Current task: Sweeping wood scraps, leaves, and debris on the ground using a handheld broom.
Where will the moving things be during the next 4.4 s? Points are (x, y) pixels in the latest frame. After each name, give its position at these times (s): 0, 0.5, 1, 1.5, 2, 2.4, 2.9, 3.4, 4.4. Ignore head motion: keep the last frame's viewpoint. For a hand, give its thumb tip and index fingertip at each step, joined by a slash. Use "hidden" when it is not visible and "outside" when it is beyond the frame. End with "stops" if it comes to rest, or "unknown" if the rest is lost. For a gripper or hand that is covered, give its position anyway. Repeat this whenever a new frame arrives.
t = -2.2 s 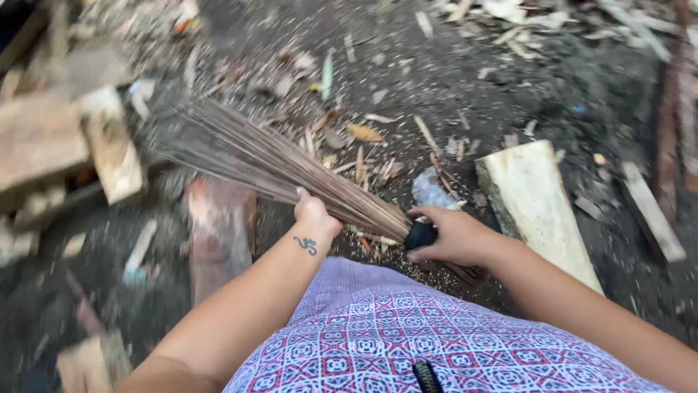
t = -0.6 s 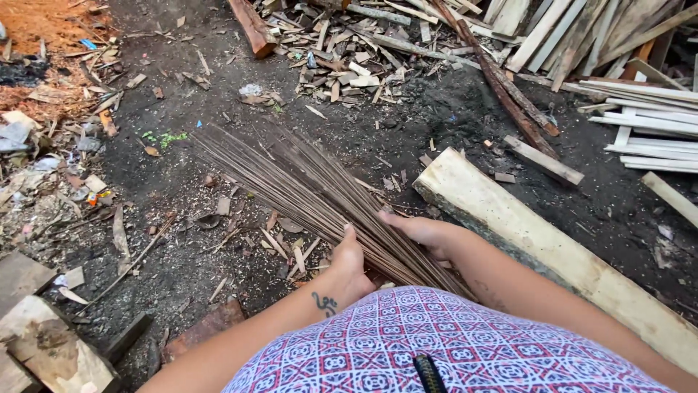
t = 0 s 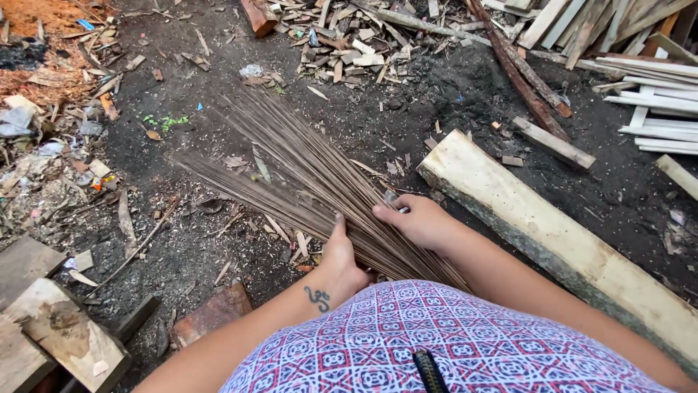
stick broom with black binding: (338, 207) (326, 204) (319, 208) (317, 208) (320, 209) (320, 215) (319, 215) (320, 217) (409, 242)
left hand: (342, 210)/(377, 221) (332, 212)/(358, 222) (324, 226)/(350, 234) (333, 225)/(368, 231) (333, 227)/(369, 232) (333, 236)/(366, 242) (336, 237)/(367, 237) (340, 236)/(370, 238) (386, 220)/(387, 237)
right hand: (376, 212)/(389, 212) (367, 212)/(373, 218) (366, 205)/(376, 222) (360, 222)/(377, 231) (358, 233)/(378, 227) (358, 235)/(376, 233) (359, 237)/(381, 237) (362, 236)/(384, 241) (470, 313)/(469, 333)

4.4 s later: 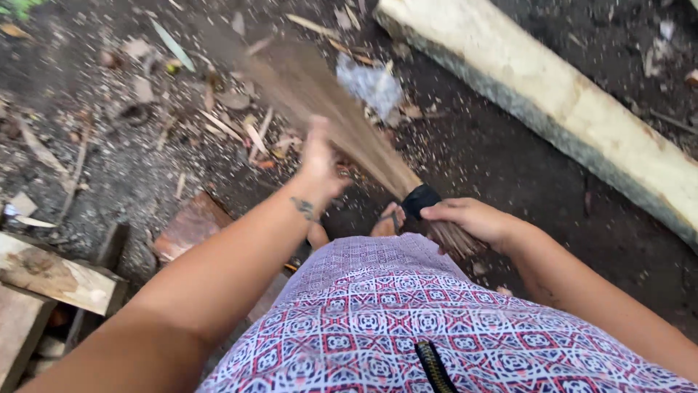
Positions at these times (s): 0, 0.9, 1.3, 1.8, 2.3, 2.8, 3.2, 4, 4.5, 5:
stick broom with black binding: (354, 140) (308, 149) (463, 163) (336, 119) (415, 78) (292, 27) (286, 1) outside outside outside
crumpled clear plastic bag: (369, 85) (357, 116) (90, 97) stops
left hand: (323, 117)/(333, 132) (331, 150)/(328, 160) (478, 182)/(478, 199) (362, 118)/(361, 133) (410, 78)/(420, 90) (326, 34)/(326, 57) (292, 1)/(304, 13) outside outside outside
right hand: (426, 211)/(426, 227) (332, 153)/(321, 174) (463, 191)/(452, 204) (367, 127)/(361, 141) (403, 88)/(392, 95) (325, 52)/(319, 74) (292, 6)/(291, 28) outside outside outside

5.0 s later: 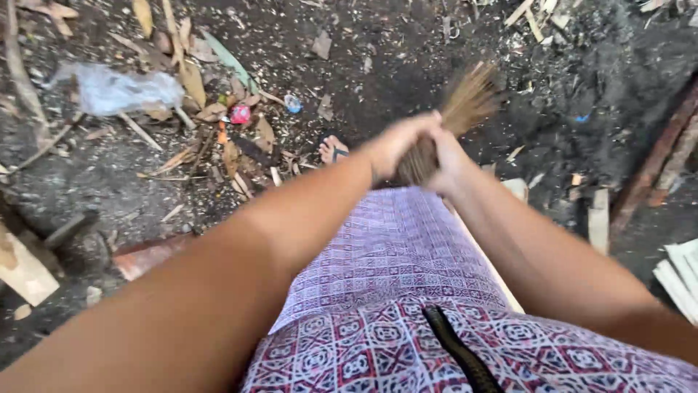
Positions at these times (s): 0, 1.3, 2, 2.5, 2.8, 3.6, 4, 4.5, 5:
stick broom with black binding: (449, 122) outside (343, 59) outside (326, 37) (335, 220) (267, 187) (277, 262) (299, 269)
left hand: (435, 116)/(441, 131) outside (368, 28)/(383, 28) outside outside (320, 199)/(333, 187) (299, 202)/(292, 190) (275, 250)/(284, 242) (300, 253)/(308, 246)
right hand: (422, 120)/(399, 130) outside (372, 5)/(385, 41) outside outside/(358, 21) (328, 214)/(337, 221) (303, 212)/(316, 221) (287, 257)/(296, 262) (311, 242)/(323, 250)

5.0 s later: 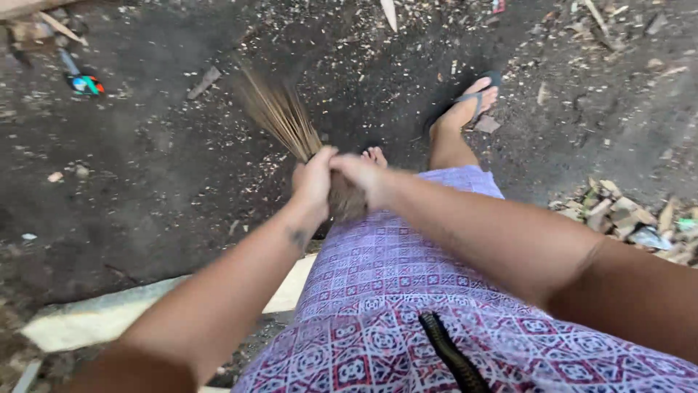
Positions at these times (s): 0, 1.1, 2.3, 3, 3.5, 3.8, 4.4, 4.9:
stick broom with black binding: (303, 142) outside outside outside outside outside outside outside
left hand: (331, 149)/(332, 153) outside outside outside outside outside outside outside
right hand: (335, 154)/(327, 168) outside outside outside outside outside outside outside

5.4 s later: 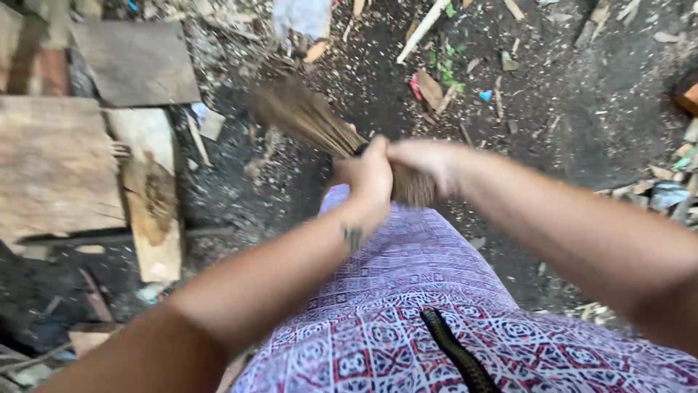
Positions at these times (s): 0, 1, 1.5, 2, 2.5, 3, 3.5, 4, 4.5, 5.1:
stick broom with black binding: (338, 136) (446, 179) (496, 90) (501, 104) (630, 207) outside outside outside outside outside
left hand: (379, 136)/(351, 129) (454, 177)/(457, 185) (503, 108)/(488, 126) (453, 91)/(455, 127) (580, 184)/(545, 202) (610, 9)/(613, 48) outside/(613, 22) outside outside outside
right hand: (379, 156)/(373, 178) (454, 164)/(434, 165) (494, 138)/(472, 146) (494, 100)/(481, 106) (616, 210)/(598, 213) (679, 20)/(651, 37) outside/(695, 36) outside outside outside

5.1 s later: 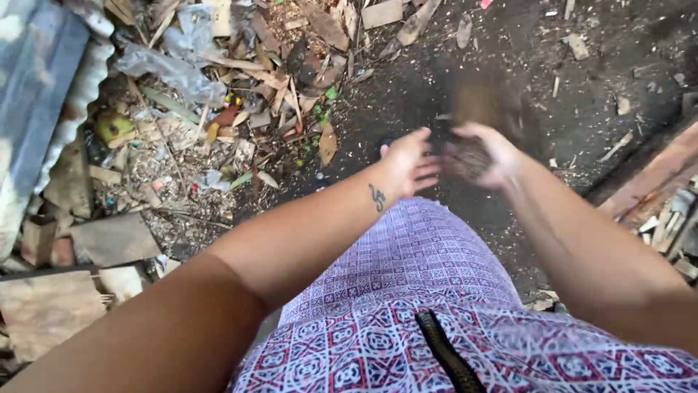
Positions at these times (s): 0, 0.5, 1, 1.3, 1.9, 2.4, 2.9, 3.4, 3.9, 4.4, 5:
stick broom with black binding: (477, 126) (597, 152) (492, 57) (618, 64) (422, 68) (327, 123) (307, 210) (270, 201) (198, 160) (171, 238) (152, 210)
left hand: (426, 130)/(430, 147) (417, 106)/(435, 119) (415, 103)/(433, 116) (375, 95)/(396, 101) (396, 94)/(411, 108) (340, 115)/(353, 121) (332, 205)/(341, 208) (299, 227)/(297, 214) (214, 161)/(226, 159) (189, 244)/(201, 238) (156, 248)/(158, 227)
right hand: (459, 129)/(454, 136) (592, 162)/(577, 177) (511, 74)/(485, 89) (607, 74)/(595, 94) (419, 118)/(411, 131) (345, 136)/(345, 152) (333, 216)/(333, 222) (310, 233)/(317, 232) (226, 193)/(238, 194) (202, 240)/(206, 243) (187, 249)/(206, 242)

